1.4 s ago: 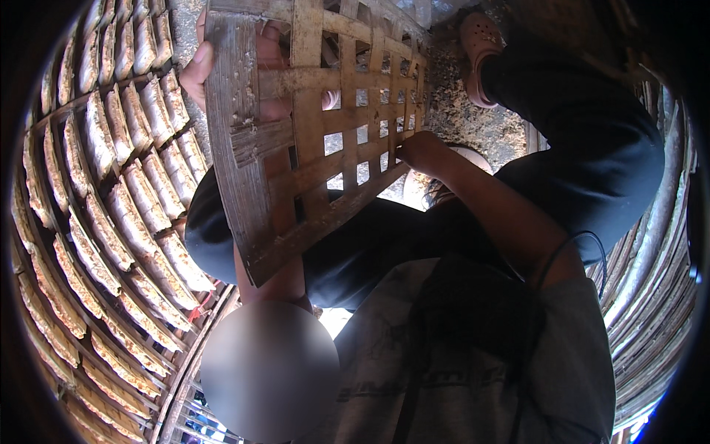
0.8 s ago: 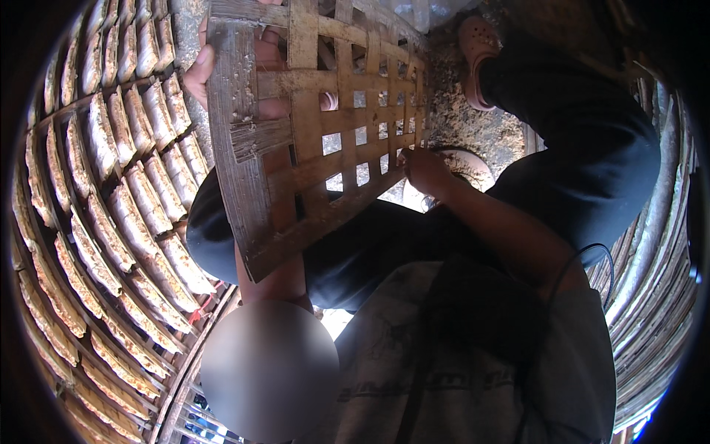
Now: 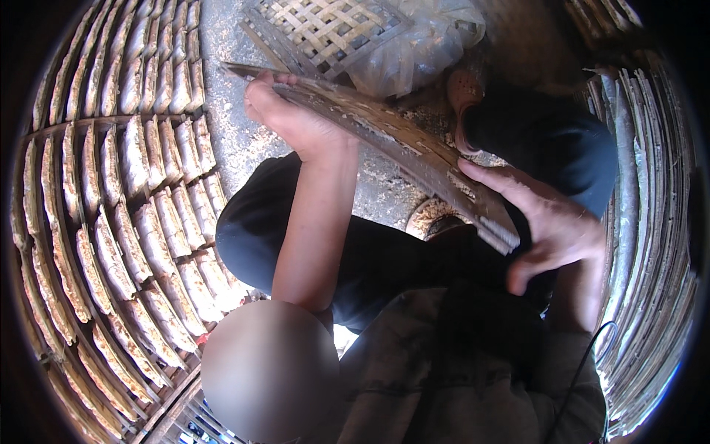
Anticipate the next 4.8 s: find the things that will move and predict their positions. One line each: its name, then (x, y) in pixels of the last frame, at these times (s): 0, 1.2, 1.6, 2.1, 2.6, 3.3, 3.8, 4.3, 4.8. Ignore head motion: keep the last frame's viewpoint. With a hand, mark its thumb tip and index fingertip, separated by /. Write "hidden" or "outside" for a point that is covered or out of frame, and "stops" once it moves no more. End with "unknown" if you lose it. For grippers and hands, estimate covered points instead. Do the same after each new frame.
woven bamboo lattice tray: (383, 135) (383, 16) (404, 3) (391, 6) (428, 8) (411, 13) (377, 18) (370, 25) (358, 31)
left hand: (257, 83)/(273, 80) (276, 18)/outside outside outside (340, 10)/(323, 5) (313, 16)/(306, 11) (284, 22)/(283, 21) (279, 14)/(281, 18) (263, 23)/(263, 27)
right hand: (495, 234)/(461, 173) outside outside (469, 21)/outside (345, 83)/(342, 78) (335, 77)/(335, 85) (346, 102)/(350, 104) (358, 113)/(356, 116) (348, 113)/(345, 123)

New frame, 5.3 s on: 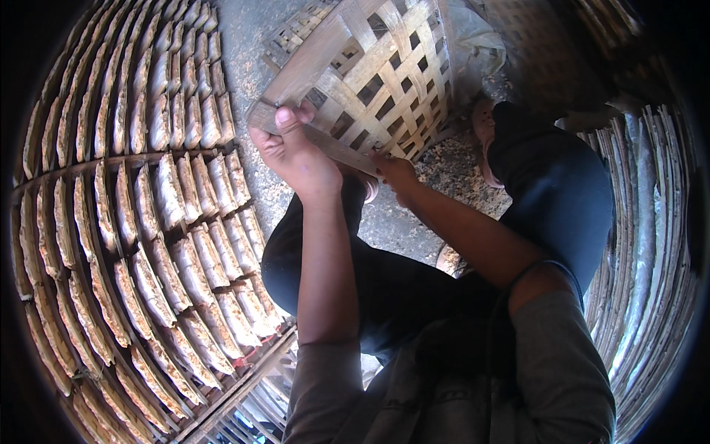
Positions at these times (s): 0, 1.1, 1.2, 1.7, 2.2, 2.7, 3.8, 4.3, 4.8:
woven bamboo lattice tray: (375, 80) (361, 93) (363, 91) (366, 88) stops
left hand: (281, 109)/(280, 106) (267, 116)/(273, 118) (268, 115)/(273, 118) (274, 116)/(275, 118) (277, 117)/(280, 116) (275, 126)/(282, 128) (271, 123)/(272, 122) (272, 120)/(273, 120) (281, 120)/(279, 117)
right hand: (369, 154)/(374, 169) (380, 168)/(376, 168) (376, 164)/(372, 166) (371, 162)/(372, 165) (370, 159)/(372, 164) (370, 160)/(377, 166) (400, 163)/(397, 171) (407, 180)/(408, 177) (387, 160)/(386, 159)

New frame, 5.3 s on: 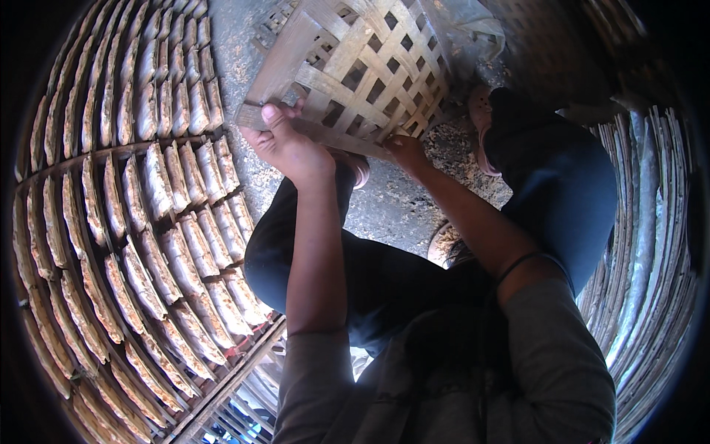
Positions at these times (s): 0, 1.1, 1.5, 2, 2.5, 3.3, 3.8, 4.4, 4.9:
woven bamboo lattice tray: (364, 69) (355, 76) (359, 77) (355, 75) (352, 76) (361, 72) (351, 81) stops
left hand: (266, 105)/(268, 104) (256, 110)/(260, 110) (257, 117)/(264, 116) (258, 110)/(264, 109) (256, 109)/(260, 108) (262, 103)/(269, 103) (256, 111)/(259, 112) (252, 109)/(257, 115) (249, 112)/(257, 117)
right hand: (382, 143)/(383, 145) (381, 147)/(381, 147) (382, 139)/(388, 146) (389, 146)/(386, 148) (399, 172)/(406, 180) (385, 146)/(382, 144) (400, 160)/(395, 154) (393, 142)/(393, 147) (426, 172)/(432, 178)

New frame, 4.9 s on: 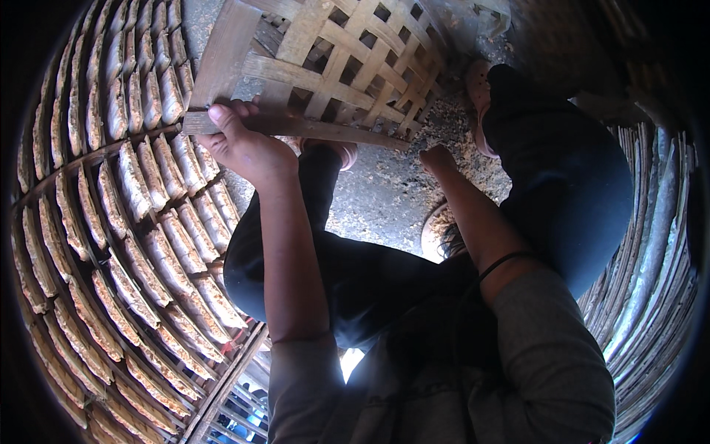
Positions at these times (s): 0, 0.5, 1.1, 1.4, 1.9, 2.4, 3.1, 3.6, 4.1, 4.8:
right hand: (420, 149)/(426, 154) (380, 130)/(384, 139) (383, 133)/(385, 135) (384, 131)/(387, 136) (409, 140)/(411, 142) (390, 131)/(392, 135) (390, 127)/(389, 132) stops

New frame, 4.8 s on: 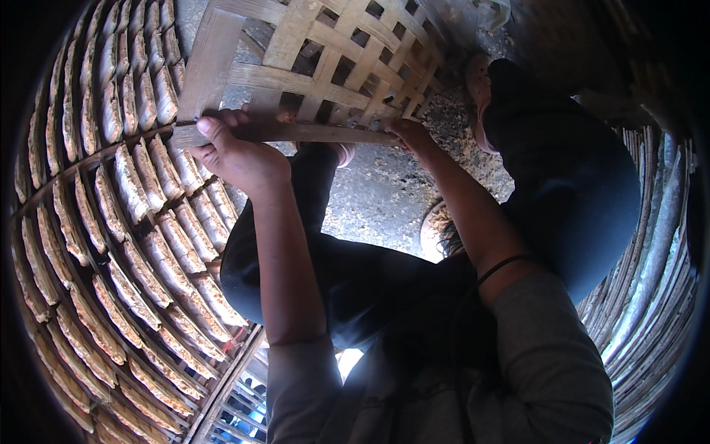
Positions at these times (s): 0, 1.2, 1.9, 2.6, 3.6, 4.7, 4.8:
right hand: (384, 125)/(384, 128) (390, 133)/(401, 139) (397, 125)/(396, 124) (395, 138)/(391, 129) (408, 139)/(412, 146) (389, 126)/(388, 127) (389, 125)/(388, 126)

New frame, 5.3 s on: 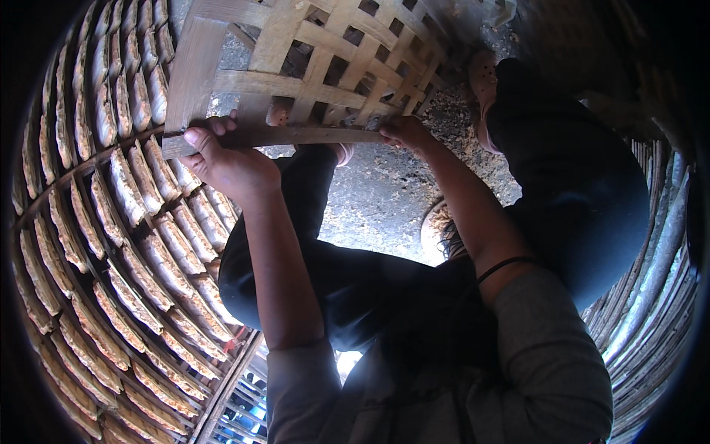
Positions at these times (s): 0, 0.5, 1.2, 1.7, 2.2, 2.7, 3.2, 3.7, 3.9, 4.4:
woven bamboo lattice tray: (316, 60) (312, 60) (321, 57) (316, 59) (319, 57) (325, 53) stops
left hand: (183, 132)/(202, 131) (182, 134)/(199, 133) (177, 134)/(199, 133) (180, 132)/(205, 129) (184, 141)/(205, 130) (197, 140)/(209, 113) (204, 138)/(209, 109) (202, 130)/(208, 110) stops
right hand: (379, 130)/(378, 132) (386, 126)/(385, 134) (396, 140)/(397, 138) (397, 139)/(400, 135) (389, 125)/(393, 125) (377, 119)/(377, 109) (347, 132)/(342, 125) (363, 129)/(356, 121) (358, 129)/(353, 121) (369, 135)/(350, 114)

